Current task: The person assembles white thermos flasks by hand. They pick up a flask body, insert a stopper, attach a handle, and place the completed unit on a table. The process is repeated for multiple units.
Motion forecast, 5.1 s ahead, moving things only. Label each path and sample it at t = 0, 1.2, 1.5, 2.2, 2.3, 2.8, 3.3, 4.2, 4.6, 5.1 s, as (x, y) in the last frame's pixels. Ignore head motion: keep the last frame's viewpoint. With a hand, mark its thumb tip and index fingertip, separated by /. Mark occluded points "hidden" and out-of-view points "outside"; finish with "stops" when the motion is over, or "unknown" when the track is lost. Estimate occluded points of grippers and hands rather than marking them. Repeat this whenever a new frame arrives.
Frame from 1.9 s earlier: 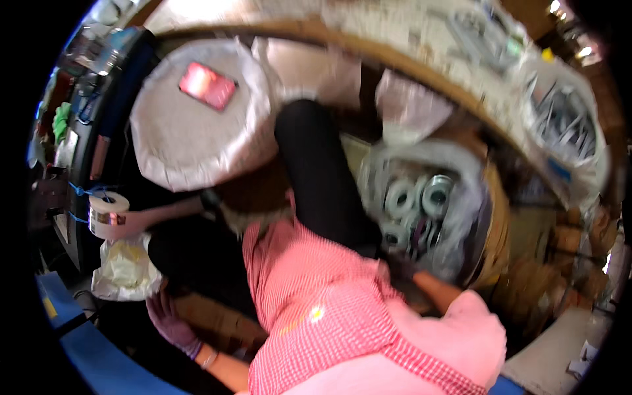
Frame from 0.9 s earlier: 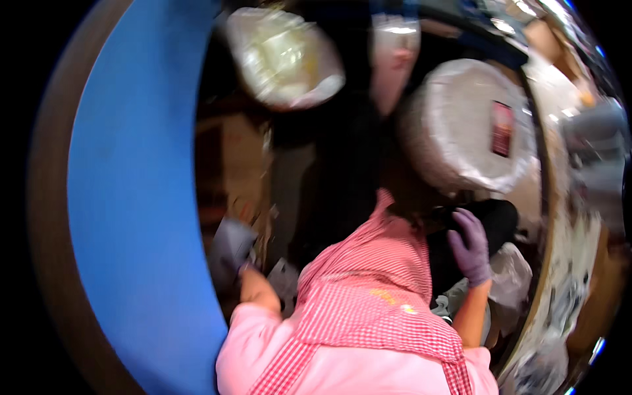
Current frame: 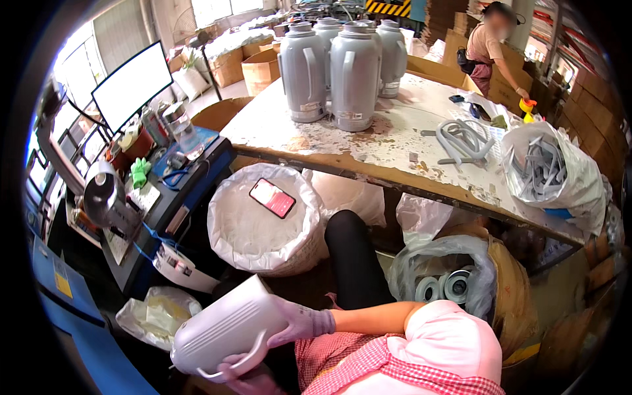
white thermos flask body: (227, 331) (308, 307) (312, 312) (244, 314) (234, 317) (247, 313) (248, 310) (252, 294) (256, 296) (249, 282)
small grey plastic pieces: hidden (267, 271) (322, 235) (478, 121) (362, 39) hidden hidden hidden hidden hidden
left hand: (268, 376)/(251, 351) (283, 299)/(270, 255) (284, 291)/(274, 255) (222, 332)/(204, 282) (209, 354)/(177, 307) (263, 329)/(220, 305) (253, 326)/(216, 302) (273, 301)/(239, 281) (287, 307)/(244, 287) (246, 343)/(166, 334)
right hand: (273, 339)/(253, 296) (273, 286)/(255, 246) (277, 298)/(274, 282) (487, 149)/(482, 101) (344, 68)/(355, 43) (251, 217)/(246, 214) (237, 219)/(239, 219) (271, 316)/(260, 303) (280, 316)/(280, 309) (304, 201)/(291, 201)

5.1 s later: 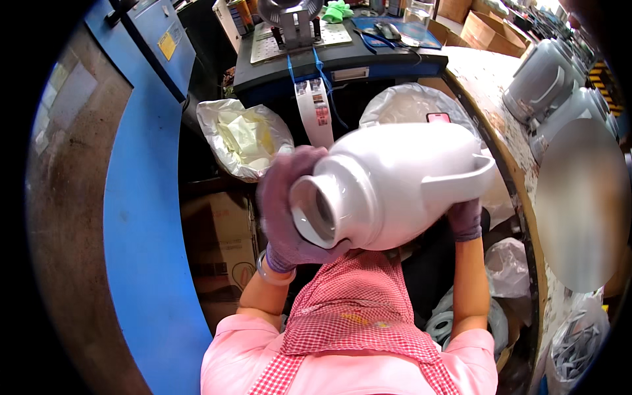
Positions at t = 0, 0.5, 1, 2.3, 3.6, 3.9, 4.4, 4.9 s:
white thermos flask body: (390, 186) (367, 183) (367, 191) (367, 183) outside outside outside outside
white thermos flask body: (289, 10) (289, 10) (289, 10) (289, 10) outside (203, 34) (222, 151) (358, 220)
printed label sticker: hidden (317, 107) (328, 132) (398, 138) hidden hidden hidden hidden
left hand: (349, 239)/(277, 159) (360, 243)/(324, 205) (358, 243)/(325, 206) (352, 247)/(319, 209) (258, 5)/(256, 2) (218, 94)/(210, 85) (248, 222)/(243, 216) (278, 156)/(302, 120)
right hand: (476, 171)/(463, 159) (346, 106)/(343, 94) (334, 149)/(334, 141) (426, 136)/(433, 134) (461, 45)/(451, 49) outside/(355, 1) (313, 11)/outside (377, 240)/(372, 175)

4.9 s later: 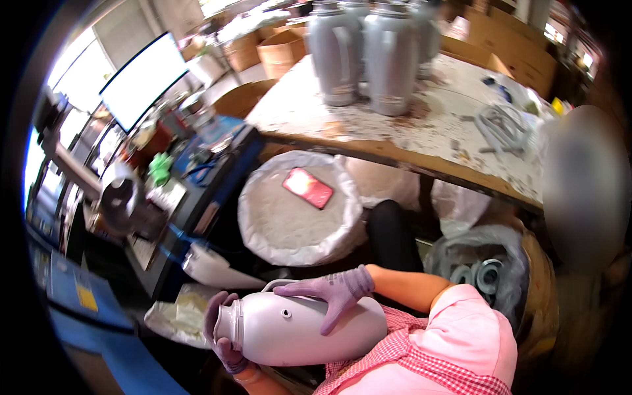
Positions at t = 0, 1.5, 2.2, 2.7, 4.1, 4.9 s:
white thermos flask body: (301, 329) (348, 332) (369, 332) (391, 327) (346, 290) (359, 292)
U-shaped plastic carry handle: hidden (300, 252) (319, 245) (335, 241) (281, 368) (281, 366)
flask base with chrome band: hidden hidden hidden hidden (460, 280) (451, 251)
left hand: (215, 343)/(207, 297) (372, 366)/(353, 370) (320, 323)/(308, 310) (343, 319)/(346, 299) (288, 334)/(263, 320) (295, 327)/(273, 313)
right hand: (328, 324)/(283, 287) (338, 275)/(326, 273) (388, 247)/(365, 273) (414, 237)/(376, 256) (455, 288)/(458, 283) (470, 263)/(462, 245)

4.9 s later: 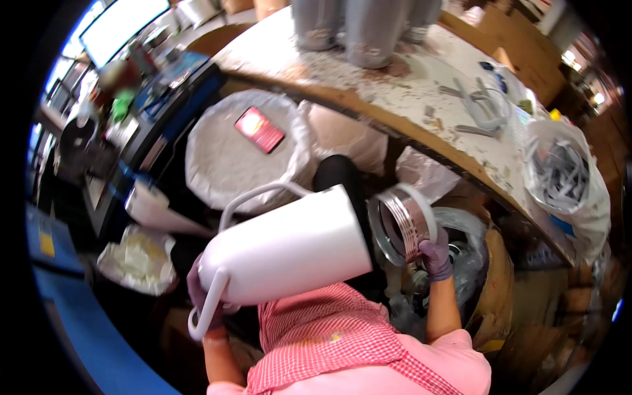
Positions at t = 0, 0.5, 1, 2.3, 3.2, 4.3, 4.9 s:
white thermos flask body: (286, 249) (270, 287) (229, 231) (329, 207) (428, 28) (441, 18) (441, 18)
U-shaped plastic carry handle: (202, 318) (185, 304) (133, 284) (227, 314) hidden hidden hidden
flask base with chrome band: (403, 224) (386, 257) (346, 189) hidden (402, 82) (427, 55) (427, 55)
bunch of grey plastic handles: hidden hidden hidden (571, 171) (571, 171) (555, 173) (550, 154)
left hand: (220, 278)/(200, 259) (206, 278)/(212, 263) (158, 264)/(143, 236) (199, 245)/(201, 211) (189, 261)/(186, 239) (198, 239)/(197, 223) (198, 242)/(205, 226)
right hand: (421, 243)/(417, 221) (389, 274)/(396, 250) (366, 282)/(368, 186) (453, 188)/(393, 185) (406, 59)/(413, 61) (558, 194)/(562, 203) (520, 167)/(529, 164)

